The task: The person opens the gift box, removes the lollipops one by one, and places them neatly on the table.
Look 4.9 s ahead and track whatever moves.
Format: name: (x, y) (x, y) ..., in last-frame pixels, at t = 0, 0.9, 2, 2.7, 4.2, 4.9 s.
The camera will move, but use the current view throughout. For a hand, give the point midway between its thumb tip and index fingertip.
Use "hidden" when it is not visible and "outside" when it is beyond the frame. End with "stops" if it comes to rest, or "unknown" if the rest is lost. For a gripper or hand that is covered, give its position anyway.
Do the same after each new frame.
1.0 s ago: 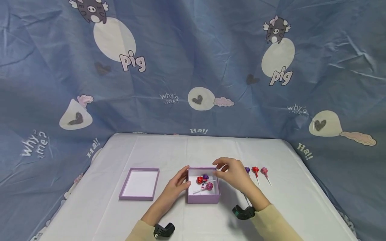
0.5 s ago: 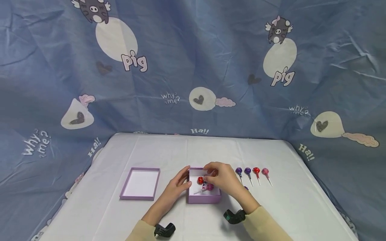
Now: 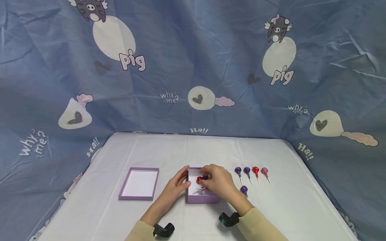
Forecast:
right hand: (195, 177) (193, 180) (194, 187) (194, 187) (193, 182) (196, 177)

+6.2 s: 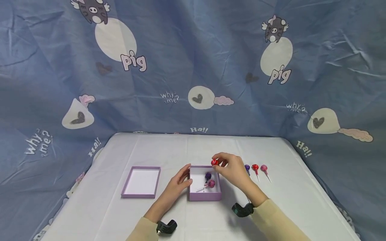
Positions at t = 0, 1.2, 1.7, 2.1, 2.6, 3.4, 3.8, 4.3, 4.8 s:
red lollipop: (215, 163) (226, 165) (233, 165) (238, 165) (245, 167) (252, 171) (253, 175) (254, 180) (255, 183)
right hand: (209, 163) (220, 165) (226, 166) (232, 167) (238, 167) (246, 172) (248, 177) (249, 180) (248, 184)

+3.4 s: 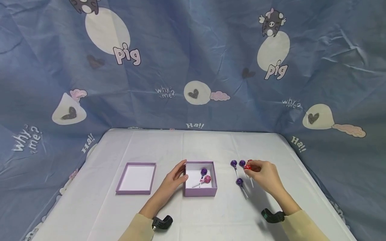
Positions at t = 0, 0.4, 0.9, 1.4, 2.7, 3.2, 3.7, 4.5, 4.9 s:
red lollipop: (247, 167) (249, 171) (250, 176) (250, 179) stops
right hand: (241, 168) (244, 173) (244, 176) (244, 180) (239, 170) (224, 167) (212, 168) (201, 174) (199, 180)

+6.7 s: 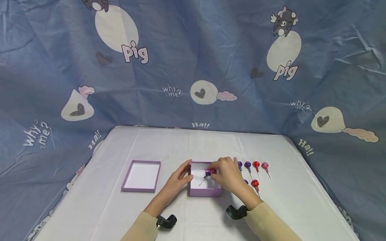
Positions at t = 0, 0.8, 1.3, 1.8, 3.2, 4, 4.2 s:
pink lollipop: (212, 171) (220, 166) (227, 161) (236, 158) (267, 162) (268, 171) (267, 174)
right hand: (207, 173) (214, 166) (220, 162) (230, 157) (261, 161) (262, 169) (261, 172)

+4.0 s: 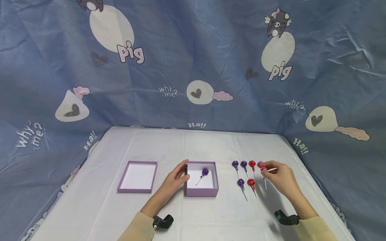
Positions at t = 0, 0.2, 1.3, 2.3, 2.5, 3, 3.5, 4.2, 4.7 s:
pink lollipop: (264, 170) (263, 172) (259, 180) stops
right hand: (257, 168) (257, 171) (253, 180) (255, 176) (256, 172) (251, 162) (240, 155) (223, 154) (211, 160)

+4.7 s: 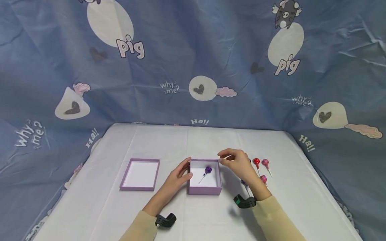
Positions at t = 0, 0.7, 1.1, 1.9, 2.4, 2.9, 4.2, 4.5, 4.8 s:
right hand: (215, 158) (206, 166) (204, 169) (203, 176) (204, 177) (203, 176) (205, 171) stops

